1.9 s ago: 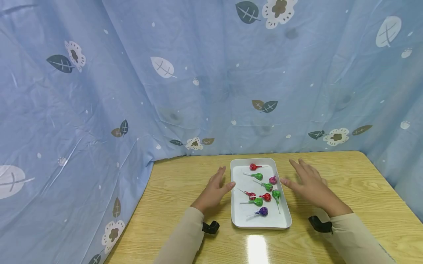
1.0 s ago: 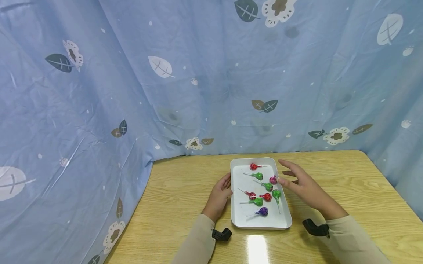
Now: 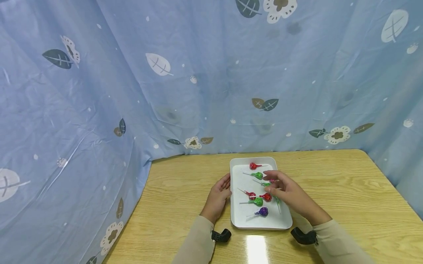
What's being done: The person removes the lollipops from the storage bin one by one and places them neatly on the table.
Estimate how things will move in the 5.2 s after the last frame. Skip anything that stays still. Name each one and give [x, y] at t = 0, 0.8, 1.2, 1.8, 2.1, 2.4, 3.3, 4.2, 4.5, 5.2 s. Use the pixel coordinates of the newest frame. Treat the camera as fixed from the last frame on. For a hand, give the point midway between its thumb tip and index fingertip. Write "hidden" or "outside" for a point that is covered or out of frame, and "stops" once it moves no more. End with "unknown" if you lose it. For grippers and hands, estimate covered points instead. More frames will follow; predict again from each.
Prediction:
green lollipop: [257, 202] [257, 202] [257, 202] [255, 203] [257, 201] [258, 200] [257, 193] [264, 182] [271, 179] [284, 175]
right hand: [266, 182] [258, 192] [257, 194] [254, 202] [255, 202] [254, 202] [256, 194] [265, 184] [272, 180] [285, 174]

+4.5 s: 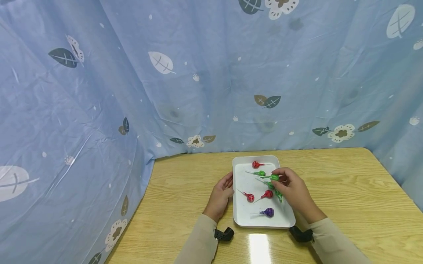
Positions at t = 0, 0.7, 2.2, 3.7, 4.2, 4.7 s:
green lollipop: [274, 177] [287, 173] [305, 170] [308, 163] stops
right hand: [274, 178] [288, 173] [305, 170] [313, 161] stops

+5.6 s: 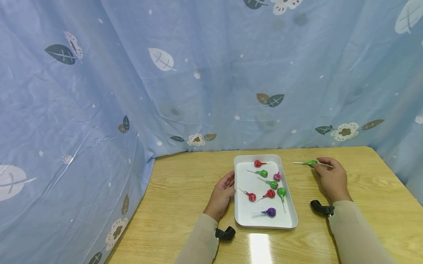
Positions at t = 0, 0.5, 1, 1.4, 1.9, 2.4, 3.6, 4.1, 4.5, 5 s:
purple lollipop: [270, 212] [270, 212] [270, 212] [270, 212] [270, 212] [270, 212] [262, 207] [262, 201] [264, 195] [266, 190]
right hand: [319, 161] [321, 162] [304, 163] [289, 167] [270, 185] [263, 205] [264, 211] [264, 204] [266, 198] [267, 192]

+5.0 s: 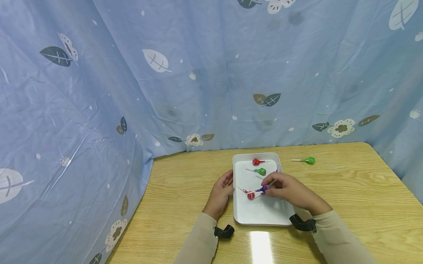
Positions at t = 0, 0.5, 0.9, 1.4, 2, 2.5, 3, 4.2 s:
purple lollipop: [264, 188] [267, 184] [271, 180] [278, 172] [294, 164] [297, 163] [298, 166] [308, 168]
right hand: [266, 191] [270, 184] [273, 180] [282, 173] [296, 164] [300, 164] [301, 165] [309, 166]

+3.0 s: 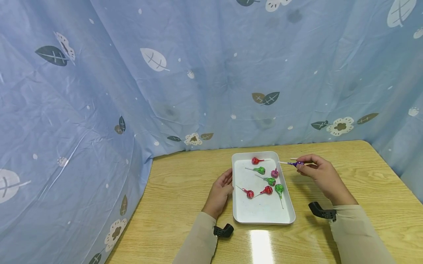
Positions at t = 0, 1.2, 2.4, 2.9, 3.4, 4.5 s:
purple lollipop: [297, 164] [307, 167] [308, 167] [309, 165] stops
right hand: [300, 163] [308, 165] [314, 163] [315, 162] [316, 162] [319, 159]

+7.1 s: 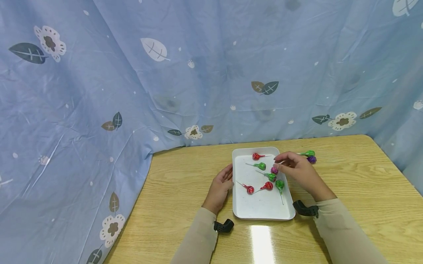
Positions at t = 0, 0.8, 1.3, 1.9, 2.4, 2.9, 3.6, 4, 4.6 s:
right hand: [277, 164] [269, 175] [270, 175] [270, 179] [269, 182] [268, 175] [267, 180] [266, 170] [271, 168]

